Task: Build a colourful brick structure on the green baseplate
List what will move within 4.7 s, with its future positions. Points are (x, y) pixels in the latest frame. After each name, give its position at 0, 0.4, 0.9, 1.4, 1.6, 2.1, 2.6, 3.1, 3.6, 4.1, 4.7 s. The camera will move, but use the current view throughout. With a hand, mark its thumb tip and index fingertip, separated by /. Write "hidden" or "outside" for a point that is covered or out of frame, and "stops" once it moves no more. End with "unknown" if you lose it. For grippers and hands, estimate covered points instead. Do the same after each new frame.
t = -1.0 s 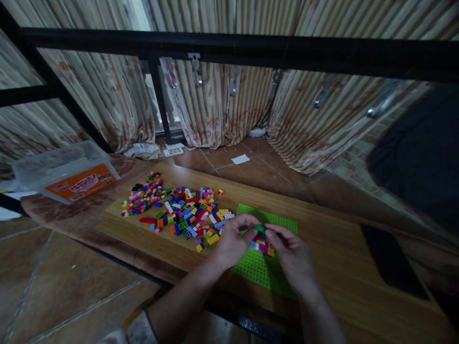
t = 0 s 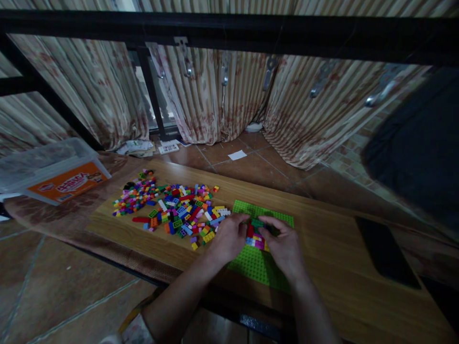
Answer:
left hand: (244, 226)/(252, 218) (245, 228)/(253, 220) (245, 229)/(254, 220) (247, 229)/(254, 217) (247, 229)/(255, 216) (244, 231)/(255, 218) (246, 233)/(254, 220) (245, 232)/(254, 220) (245, 229)/(254, 219) (246, 227)/(248, 213) (247, 243)/(248, 215)
right hand: (261, 227)/(258, 218) (259, 228)/(256, 219) (262, 223)/(258, 218) (261, 221)/(255, 221) (261, 221)/(255, 221) (261, 220)/(256, 221) (261, 221)/(255, 221) (259, 221)/(255, 222) (267, 219)/(261, 218) (273, 221)/(268, 215) (265, 227)/(264, 220)

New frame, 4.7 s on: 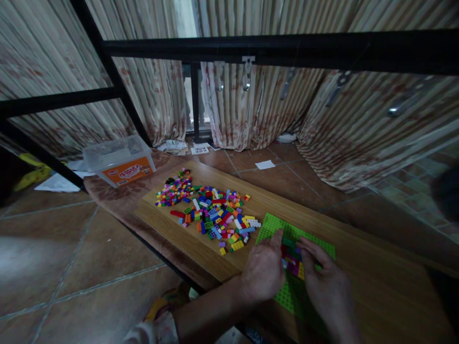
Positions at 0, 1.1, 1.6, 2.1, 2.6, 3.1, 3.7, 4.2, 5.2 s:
small orange brick: hidden hidden hidden hidden hidden hidden (260, 213) (301, 246) (305, 247)
left hand: (278, 260)/(281, 231) (284, 260)/(283, 228) (286, 262)/(283, 230) (271, 238)/(274, 219) (223, 204)/(227, 189) (233, 206)/(234, 194) (253, 212)/(258, 198) (292, 249)/(293, 222) (278, 248)/(290, 234)
right hand: (302, 249)/(298, 240) (294, 248)/(290, 241) (294, 248)/(290, 241) (302, 244)/(298, 235) (311, 244)/(306, 239) (306, 247)/(300, 241) (307, 246)/(301, 238) (297, 253)/(288, 242) (303, 251)/(298, 242)

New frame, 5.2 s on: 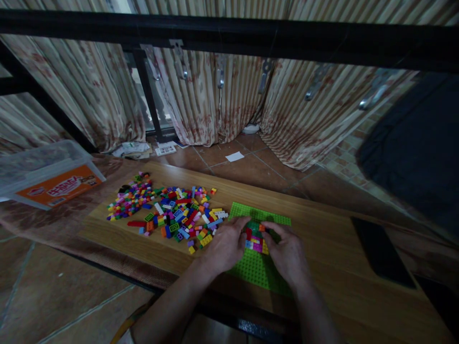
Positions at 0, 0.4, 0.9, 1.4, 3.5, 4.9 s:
left hand: (243, 234)/(253, 219) (243, 233)/(250, 218) (243, 234)/(254, 223) (244, 236)/(254, 225) (224, 219)/(231, 212) (166, 194)/(168, 191)
right hand: (264, 232)/(261, 224) (266, 228)/(264, 223) (265, 225)/(261, 226) (263, 226)/(260, 227) (212, 252)/(203, 238) (219, 242)/(210, 240)

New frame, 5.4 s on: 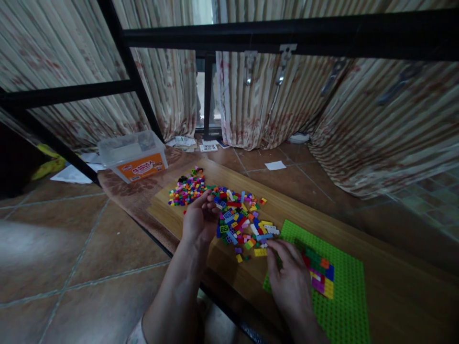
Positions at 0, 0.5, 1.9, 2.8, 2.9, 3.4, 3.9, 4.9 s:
small light blue brick: hidden hidden hidden (258, 225) (290, 233) (367, 281) (339, 267) (334, 267)
left hand: (211, 196)/(209, 192) (202, 196)/(199, 191) (194, 194)/(190, 188) (198, 194)/(195, 188) (204, 194)/(203, 189) (302, 249)/(303, 241) (307, 261)/(307, 243) (308, 266)/(309, 248)
right hand: (270, 250)/(265, 243) (246, 245)/(241, 234) (228, 221)/(227, 217) (255, 229)/(259, 219) (285, 236)/(292, 227) (363, 283)/(361, 273) (341, 274)/(329, 254) (344, 270)/(337, 259)

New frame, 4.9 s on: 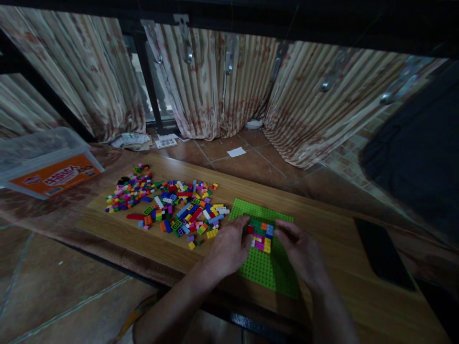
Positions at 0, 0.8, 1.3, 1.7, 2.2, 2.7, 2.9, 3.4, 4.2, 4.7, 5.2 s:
left hand: (250, 235)/(252, 220) (252, 239)/(252, 221) (251, 239)/(251, 221) (250, 237)/(251, 218) (253, 239)/(253, 219) (212, 216)/(217, 216) (211, 220)/(214, 220) (208, 219)/(216, 214) (192, 215)/(196, 215) (243, 232)/(244, 229) (247, 232)/(255, 231)
right hand: (276, 230)/(274, 222) (271, 227)/(268, 226) (271, 227)/(268, 226) (272, 225)/(269, 224) (268, 225)/(267, 225) (278, 218)/(275, 218) (279, 218)/(276, 218) (277, 219)/(275, 218) (274, 219)/(272, 218) (264, 222)/(260, 218) (262, 232)/(254, 229)

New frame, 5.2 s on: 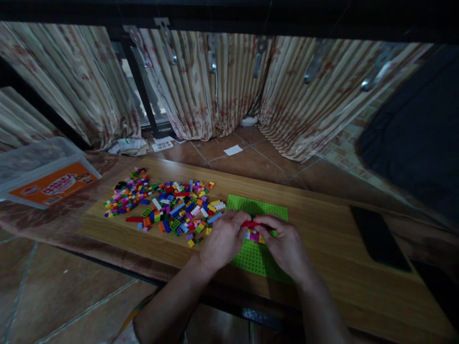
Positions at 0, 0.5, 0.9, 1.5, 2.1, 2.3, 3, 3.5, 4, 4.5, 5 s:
left hand: (244, 226)/(252, 225) (238, 220)/(245, 216) (242, 219)/(246, 216) (241, 220)/(247, 216) (242, 220)/(247, 217) (241, 220)/(246, 218) (241, 217)/(248, 221) (232, 205)/(237, 211) (210, 199)/(214, 200) (210, 217)/(216, 216) (213, 218)/(217, 220)
right hand: (258, 225)/(251, 223) (260, 222)/(256, 220) (257, 222)/(254, 220) (260, 219)/(259, 215) (261, 221)/(258, 215) (260, 221)/(258, 215) (263, 219)/(259, 216) (252, 239)/(252, 212) (256, 238)/(254, 215) stops

